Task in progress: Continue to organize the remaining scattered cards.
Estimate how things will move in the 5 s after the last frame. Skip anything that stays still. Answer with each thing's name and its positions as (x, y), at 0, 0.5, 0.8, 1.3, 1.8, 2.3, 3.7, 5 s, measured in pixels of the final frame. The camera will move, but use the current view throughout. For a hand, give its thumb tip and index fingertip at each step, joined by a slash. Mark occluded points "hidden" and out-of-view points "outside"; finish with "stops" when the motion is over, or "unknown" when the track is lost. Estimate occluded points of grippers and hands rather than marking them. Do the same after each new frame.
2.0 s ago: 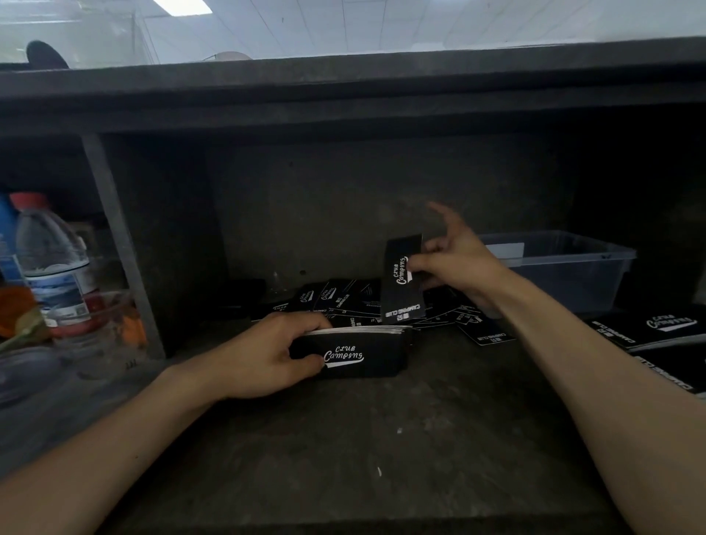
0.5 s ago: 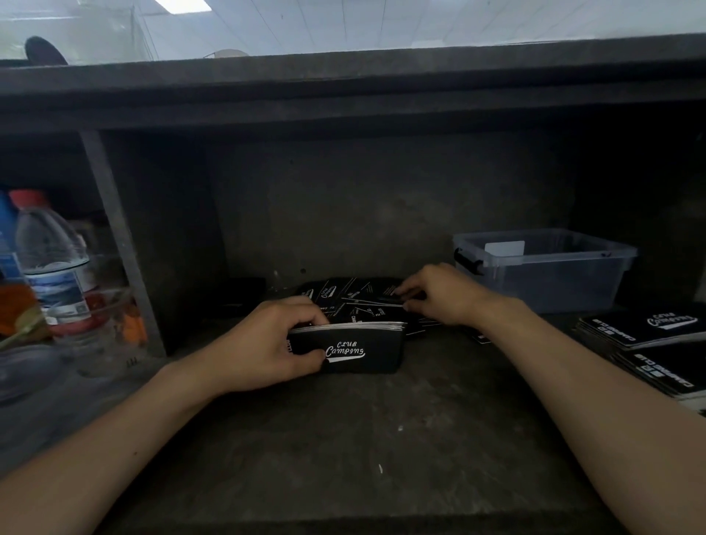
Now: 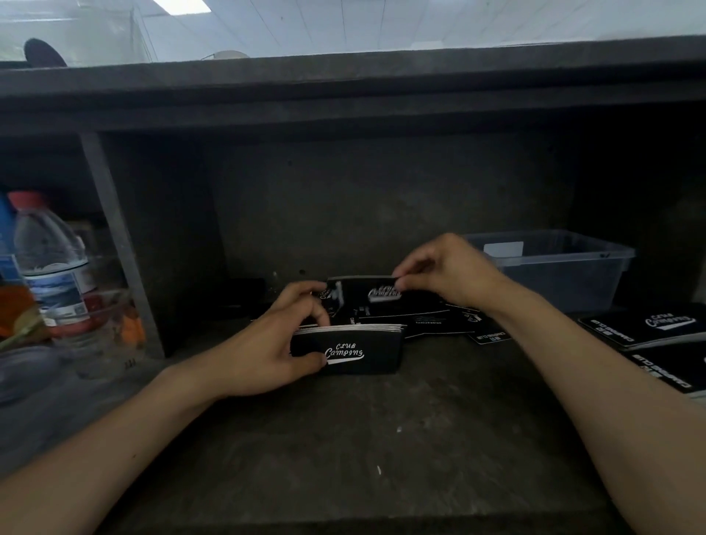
left hand: (327, 360)/(330, 332) (330, 361)/(340, 339) (330, 362)/(331, 324) (329, 362)/(334, 350) (328, 362)/(324, 323) (331, 364)/(343, 323) (334, 368)/(325, 347) (324, 358)/(331, 337)
right hand: (397, 286)/(392, 277) (409, 314)/(396, 301) (385, 299)/(378, 290) (404, 328)/(388, 311) (412, 298)/(400, 292) (431, 338)/(419, 314) (410, 316)/(395, 304) (419, 271)/(411, 272)

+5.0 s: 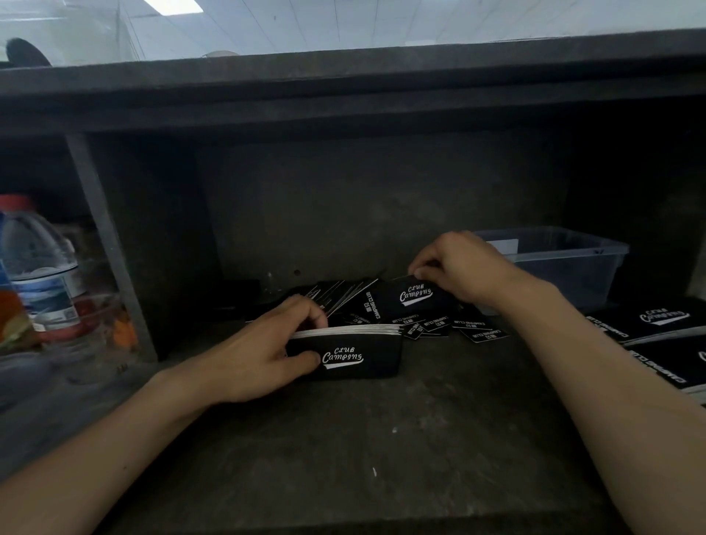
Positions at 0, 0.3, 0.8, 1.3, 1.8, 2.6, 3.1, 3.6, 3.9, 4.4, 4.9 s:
stack of black cards: (343, 352) (344, 352) (347, 352) (343, 355) (344, 355) (345, 358) (345, 356) (332, 363) (333, 362) (340, 358) (339, 354)
black logo card: hidden hidden hidden hidden hidden (420, 356) (420, 356) (411, 359) (364, 328) hidden hidden
left hand: (319, 359)/(326, 337) (322, 359)/(337, 308) (324, 357)/(343, 312) (321, 358)/(331, 338) (322, 363)/(332, 312) (323, 365)/(333, 350) (321, 367)/(333, 331) (310, 374)/(322, 355) (313, 377)/(324, 354) (320, 369)/(345, 336) (319, 361)/(345, 329)
right hand: (415, 270)/(406, 271) (379, 323)/(371, 318) (368, 289)/(360, 315) (416, 292)/(410, 269) (386, 287)/(372, 301) (402, 324)/(372, 300) (367, 313)/(362, 311) (405, 370)/(385, 346) (395, 334)/(387, 329) (398, 301)/(363, 279) (387, 325)/(374, 298)

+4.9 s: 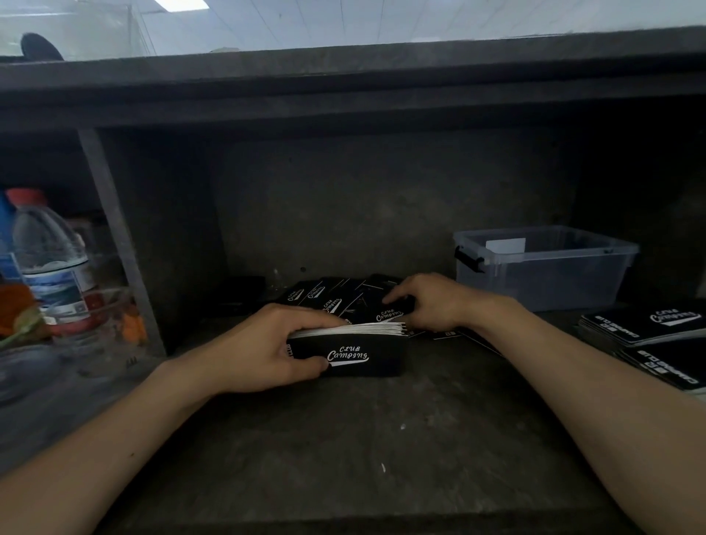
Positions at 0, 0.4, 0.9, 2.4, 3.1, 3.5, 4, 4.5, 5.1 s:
left hand: (327, 358)/(353, 326) (330, 359)/(350, 332) (333, 362)/(343, 290) (331, 351)/(350, 311) (331, 356)/(350, 320) (333, 355)/(348, 326) (324, 354)/(339, 325) (326, 354)/(344, 331) (324, 355)/(340, 334)
right hand: (394, 323)/(381, 296) (388, 323)/(387, 304) (372, 298)/(355, 300) (399, 285)/(376, 290) (406, 279)/(404, 265) (413, 311)/(383, 288) (399, 283)/(398, 286) (390, 308)/(367, 302) (402, 301)/(411, 297)

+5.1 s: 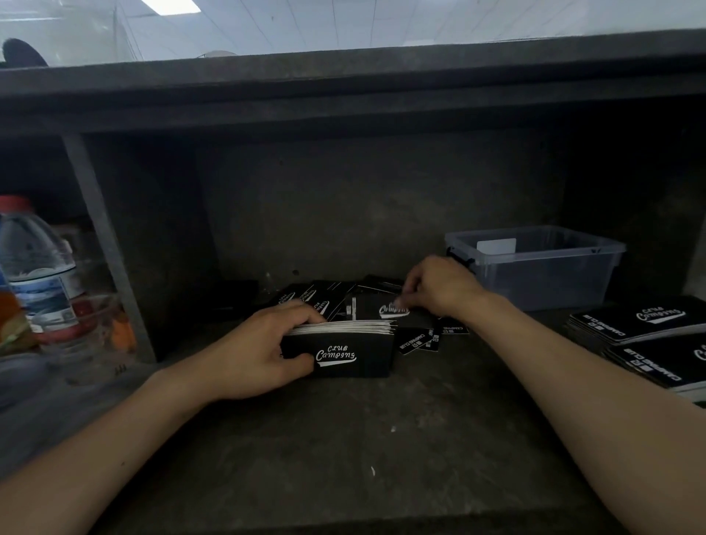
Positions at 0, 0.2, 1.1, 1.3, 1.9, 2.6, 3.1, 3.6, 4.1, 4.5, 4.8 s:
black logo card: (389, 309) (357, 307) hidden hidden hidden hidden hidden hidden hidden hidden hidden
black logo card: hidden hidden (394, 281) (389, 285) (337, 313) hidden hidden hidden hidden hidden hidden
black logo card: hidden hidden hidden hidden hidden (392, 258) (364, 306) hidden hidden hidden hidden
left hand: (315, 358)/(331, 337) (315, 362)/(332, 307) (318, 356)/(324, 342) (318, 356)/(325, 340) (319, 356)/(321, 278) (320, 357)/(325, 331) (317, 352)/(332, 298) (318, 355)/(317, 323) (317, 359)/(318, 331) (319, 359)/(337, 323) (316, 360)/(330, 331)
right hand: (394, 303)/(403, 299) (377, 301)/(369, 298) (397, 275)/(409, 232) (389, 276)/(380, 240) (385, 310)/(371, 309) (399, 257)/(408, 210) (399, 287)/(380, 302) (385, 310)/(395, 302) (410, 316)/(366, 303) (419, 309)/(389, 298) (412, 314)/(399, 304)

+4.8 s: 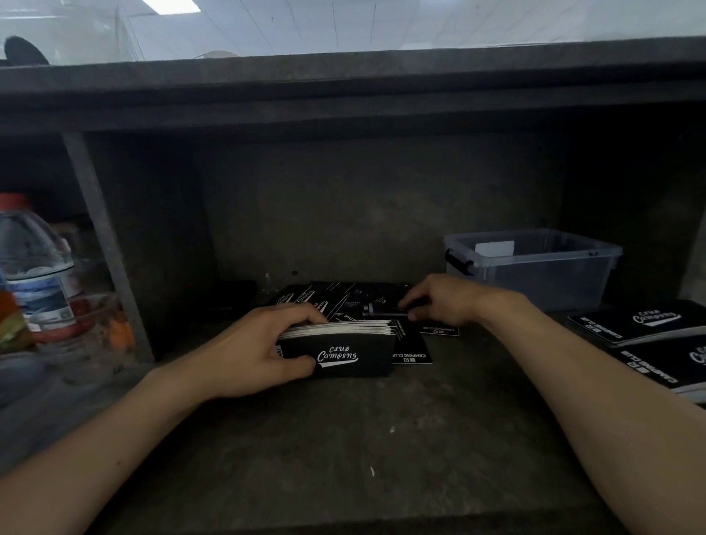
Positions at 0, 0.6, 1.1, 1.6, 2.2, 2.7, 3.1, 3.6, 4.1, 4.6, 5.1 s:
black logo card: (410, 343) (410, 343) (419, 305) (387, 311) hidden hidden hidden hidden hidden hidden hidden
left hand: (315, 361)/(329, 332) (315, 359)/(336, 319) (315, 361)/(344, 312) (320, 364)/(320, 284) (314, 359)/(326, 338) (314, 358)/(325, 340) (316, 363)/(329, 333) (320, 363)/(328, 325) (315, 364)/(322, 348) (318, 368)/(328, 311) (320, 364)/(338, 321)
right hand: (410, 316)/(398, 305) (390, 302)/(408, 306) (410, 282)/(406, 270) (387, 299)/(392, 297) (408, 316)/(399, 302) (391, 322)/(401, 304) (391, 313)/(383, 304) (389, 276)/(385, 274) (384, 324)/(369, 302) (384, 290)/(380, 285) (388, 321)/(376, 294)

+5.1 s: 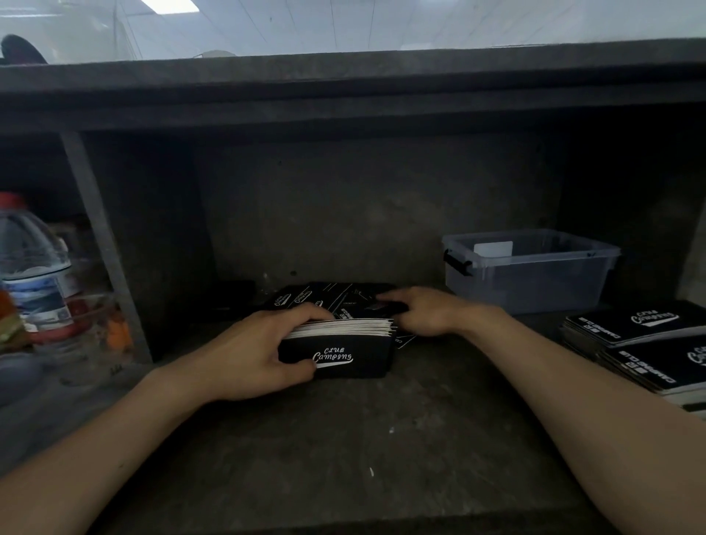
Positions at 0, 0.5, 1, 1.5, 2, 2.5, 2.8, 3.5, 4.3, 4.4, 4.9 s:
black logo card: hidden hidden hidden hidden hidden (392, 299) (347, 313) hidden hidden hidden hidden
black logo card: hidden hidden hidden hidden hidden hidden hidden hidden (409, 325) (386, 313) hidden
left hand: (319, 365)/(338, 321) (317, 365)/(334, 325) (318, 365)/(325, 341) (319, 367)/(323, 293) (318, 365)/(321, 341) (319, 365)/(323, 340) (321, 369)/(328, 291) (319, 366)/(320, 346) (320, 367)/(327, 338) (319, 366)/(326, 326) (327, 358)/(331, 308)
right hand: (387, 322)/(375, 294) (396, 278)/(391, 278) (396, 322)/(381, 299) (368, 303)/(364, 300) (385, 320)/(401, 301) (398, 286)/(399, 281) (358, 303)/(353, 312) (388, 311)/(390, 310) (403, 331)/(398, 308) (396, 311)/(388, 298) (355, 304)/(355, 308)

